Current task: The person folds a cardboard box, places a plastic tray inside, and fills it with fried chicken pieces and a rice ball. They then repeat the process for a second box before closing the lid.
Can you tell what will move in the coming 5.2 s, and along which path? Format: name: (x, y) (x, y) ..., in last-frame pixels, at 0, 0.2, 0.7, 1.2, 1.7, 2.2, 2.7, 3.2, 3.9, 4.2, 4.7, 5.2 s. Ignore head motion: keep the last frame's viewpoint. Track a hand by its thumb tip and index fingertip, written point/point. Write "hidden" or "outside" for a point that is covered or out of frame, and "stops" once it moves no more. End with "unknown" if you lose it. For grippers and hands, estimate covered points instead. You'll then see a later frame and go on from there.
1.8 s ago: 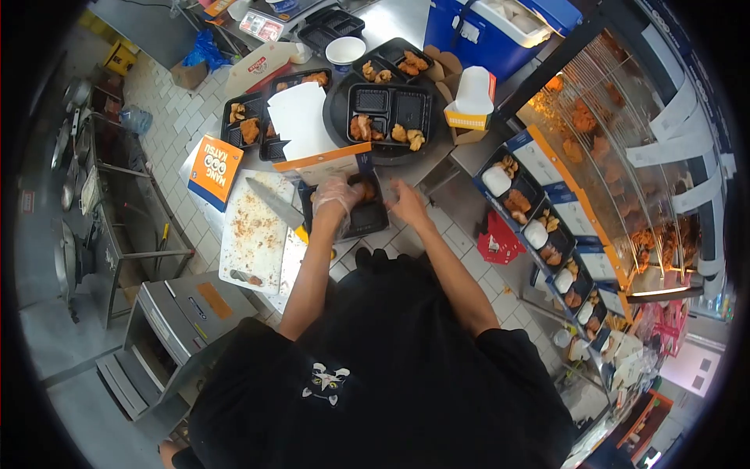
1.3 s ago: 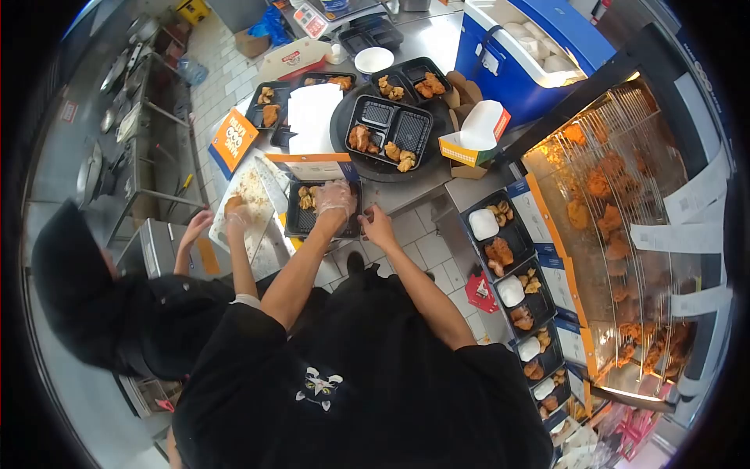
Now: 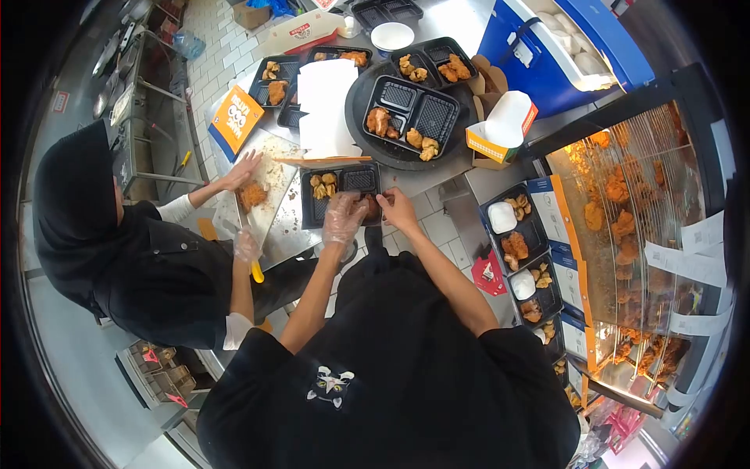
black plastic compartment tray: (410, 117) (410, 117) (410, 117) (410, 117) (410, 117) (410, 117) (410, 117) (410, 117) (409, 117) (412, 121) (408, 118) (404, 95)
white wrapped rice ball: hidden hidden hidden hidden hidden (322, 202) (311, 215) (307, 210) (318, 210) stops
sliced fried chicken: (380, 122) (380, 122) (380, 122) (380, 122) (380, 122) (380, 122) (380, 122) (380, 122) (378, 122) (377, 123) (378, 119) (388, 60)
left hand: (360, 207)/(356, 198) (350, 210)/(342, 206) (357, 201)/(345, 202) (334, 198)/(328, 199) (329, 223)/(327, 225) (303, 225)/(309, 225) (305, 227)/(308, 227) (298, 225)/(305, 230) (406, 121)/(402, 121) (393, 114)/(378, 112) (403, 140)/(388, 145) (393, 122)/(376, 110)
right hand: (379, 197)/(385, 195) (379, 195)/(385, 195) (380, 193)/(388, 193) (560, 35)/(562, 26) (555, 30)/(561, 19) (325, 211)/(311, 192) (320, 221)/(302, 212) (314, 221)/(308, 217) (433, 93)/(433, 84) (437, 98)/(438, 94) (425, 85)/(428, 88) (440, 97)/(429, 96)

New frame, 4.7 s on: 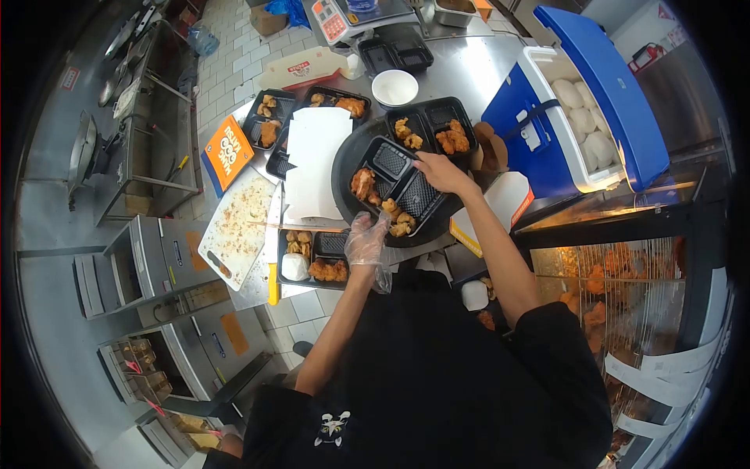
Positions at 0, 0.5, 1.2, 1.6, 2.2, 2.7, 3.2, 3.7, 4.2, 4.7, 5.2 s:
black plastic compartment tray: (395, 188) (392, 173) (392, 210) (408, 198) (454, 221) (454, 242) (437, 237) (431, 202) (403, 202) (399, 206) (398, 209)
white wrapped rice ball: hidden hidden hidden hidden hidden hidden (616, 113) (416, 198) (385, 215) (372, 219) (369, 223)
sliced fried chicken: (364, 184) (381, 129) (425, 185) (453, 186) (491, 219) (482, 236) (474, 226) (467, 188) (448, 188) (442, 186) (434, 186)
left hand: (383, 220)/(369, 218) (371, 214)/(357, 194) (348, 200)/(348, 189) (354, 161)/(336, 132) (581, 119)/(579, 100) (562, 108)/(556, 91) (610, 136)/(620, 107) (414, 220)/(427, 171) (404, 233)/(376, 185) (381, 242)/(370, 186) (378, 255)/(360, 199)
right hand: (416, 162)/(419, 162) (424, 191)/(414, 185) (455, 203)/(432, 201) (478, 211)/(456, 200) (527, 248)/(513, 233) (527, 259)/(515, 247) (509, 239)/(494, 229) (491, 203)/(481, 199) (466, 205)/(459, 199) (462, 202)/(452, 192) (461, 199)/(450, 190)

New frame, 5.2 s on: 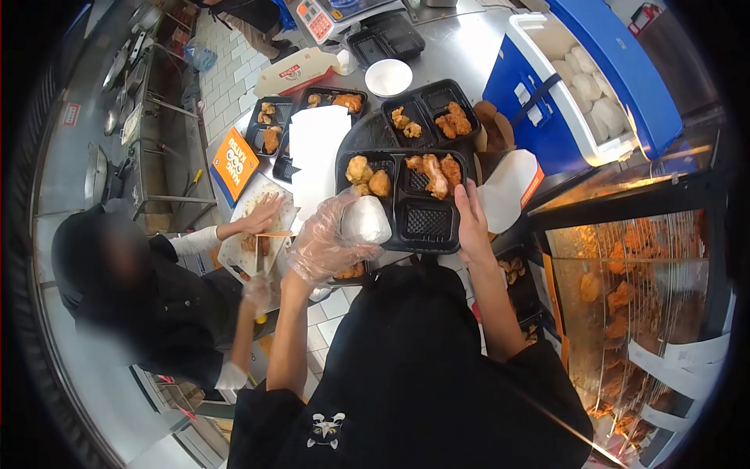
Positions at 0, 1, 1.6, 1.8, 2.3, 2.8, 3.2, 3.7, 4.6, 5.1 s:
black plastic compartment tray: (401, 200) (392, 215) (395, 203) (389, 208) (389, 208) (387, 203) (392, 207) (393, 206) (395, 187) (388, 200)
white wrapped rice ball: (366, 220) hidden (358, 209) (353, 215) (343, 211) (348, 208) (355, 211) (357, 211) (370, 189) (363, 201)
sliced fried chicken: (436, 174) (427, 195) (443, 187) (442, 188) (408, 193) (421, 229) (420, 229) (422, 232) (418, 207) (403, 219)
left hand: (377, 252)/(354, 197) (416, 225)/(400, 191) (462, 200)/(424, 160) (462, 203)/(431, 168) (435, 210)/(417, 184) (411, 235)/(403, 202) (406, 248)/(404, 210) (411, 236)/(403, 218) (264, 254)/(264, 250) (288, 259)/(289, 255)
right hand: (460, 185)/(449, 176) (452, 207)/(442, 195) (458, 212)/(451, 193) (453, 216)/(445, 195) (453, 207)/(440, 190) (457, 201)/(442, 186) (461, 202)/(446, 190) (468, 203)/(449, 191) (458, 186)/(441, 180) (434, 201)/(432, 198)

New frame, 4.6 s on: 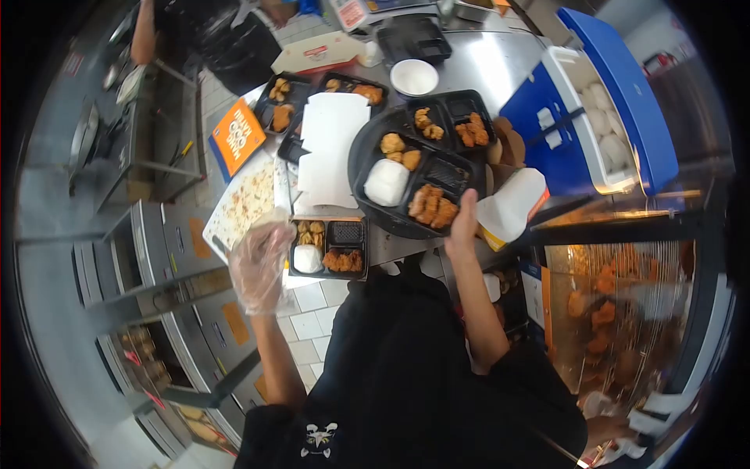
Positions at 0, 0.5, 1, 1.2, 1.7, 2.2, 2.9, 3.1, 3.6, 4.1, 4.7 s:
black plastic compartment tray: (414, 184) (400, 196) stops
black plastic compartment tray: (450, 123) (450, 123) (450, 123) (441, 125) (446, 113) (436, 114) (434, 128) (446, 123) (444, 126) (434, 126) (438, 122)
white wrapped rice ball: (386, 183) (374, 195) stops
sliced fried chicken: (432, 208) (412, 218) stops
left hand: (283, 233)/(282, 228) (308, 242)/(307, 237) (366, 232)/(367, 224) (392, 235)/(390, 229) (387, 251)/(384, 247) (406, 184)/(404, 174) (372, 127)/(382, 126) (398, 140)/(399, 139) (452, 192)/(452, 189) (416, 179)/(412, 175) (424, 139)/(433, 128)
right hand: (474, 193)/(458, 184) (447, 204)/(442, 201) (448, 165)/(451, 151) (449, 96)/(449, 90) (434, 87)/(431, 84) (460, 90)/(457, 92) (474, 132)/(478, 122) (494, 112)/(494, 106) (435, 84)/(430, 87) (418, 94)/(417, 92) (582, 70)/(579, 68)

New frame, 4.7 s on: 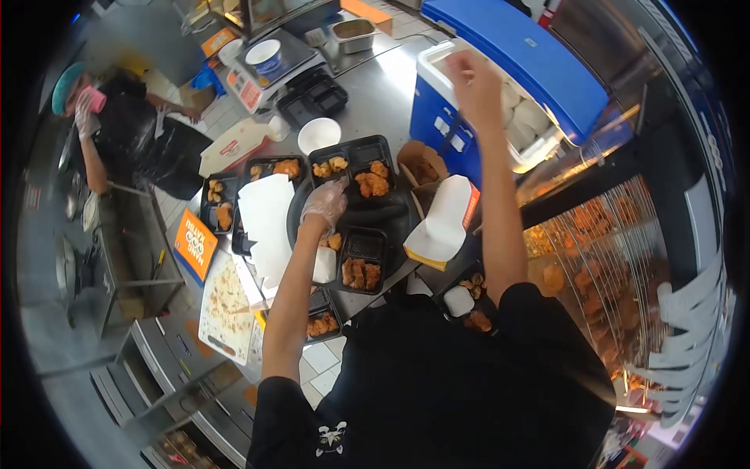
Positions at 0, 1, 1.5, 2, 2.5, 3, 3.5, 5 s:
black plastic compartment tray: (319, 315) (319, 315) (319, 315) (319, 315) (319, 315) (319, 315) (319, 315) (332, 338)
white wrapped rice ball: (287, 334) (287, 334) (287, 334) (287, 334) (287, 334) (287, 334) (287, 334) (313, 345)
white wrapped rice ball: hidden hidden (494, 74) (337, 184) (326, 190) (334, 187) stops
sliced fried chicken: (321, 325) (321, 325) (321, 325) (321, 325) (321, 325) (321, 325) (321, 325) (348, 349)
left hand: (340, 196)/(346, 182) (321, 220)/(322, 210) (272, 236)/(279, 225) (316, 198)/(310, 196) (322, 198)/(320, 195) (313, 199)/(312, 197) (219, 328)/(224, 328) (290, 330)/(291, 325)
right hand: (446, 67)/(444, 66) (500, 87)/(494, 89) (508, 69)/(503, 66) (334, 194)/(333, 174) (334, 197)/(323, 193) (339, 202)/(333, 198) (346, 321)/(350, 318) (378, 343)/(380, 340)

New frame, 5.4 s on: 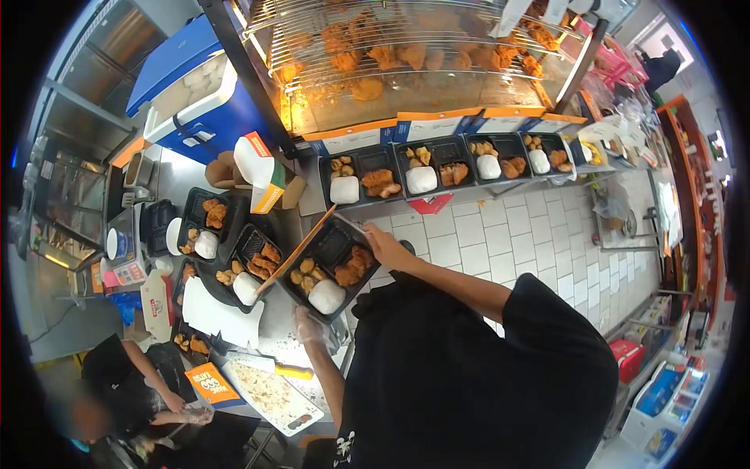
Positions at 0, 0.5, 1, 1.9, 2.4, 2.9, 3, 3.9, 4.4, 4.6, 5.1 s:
orange cardboard meal box: (311, 254) (355, 187) (528, 163) (546, 137) (546, 137) hidden hidden hidden hidden hidden hidden
black plastic compartment tray: (329, 267) (365, 209) (519, 183) (552, 152) (552, 152) hidden hidden hidden hidden hidden hidden
white wrapped rice ball: (327, 297) (351, 235) (501, 199) (549, 160) (549, 160) hidden hidden hidden hidden hidden hidden
sliced fried chicken: (353, 266) (391, 214) (536, 193) (568, 158) (568, 158) hidden hidden hidden hidden hidden hidden
left hand: (302, 308)/(303, 302) (321, 239)/(319, 229) (480, 192)/(474, 185) (533, 150)/(530, 150) (336, 233)/(355, 234) (225, 376)/(230, 378) (218, 374)/(219, 382) (217, 372)/(204, 372) (217, 371)/(203, 369) (215, 371)/(200, 368) (209, 362)/(195, 367)
right hand: (367, 237)/(364, 231) (418, 192)/(417, 185) (558, 181)/(554, 181) (583, 166)/(583, 164) (441, 183)/(440, 186) (255, 336)/(257, 334) (245, 348)/(248, 345) (186, 342)/(186, 340) (172, 290)/(171, 289) (162, 241)/(161, 241) (201, 284)/(202, 283)

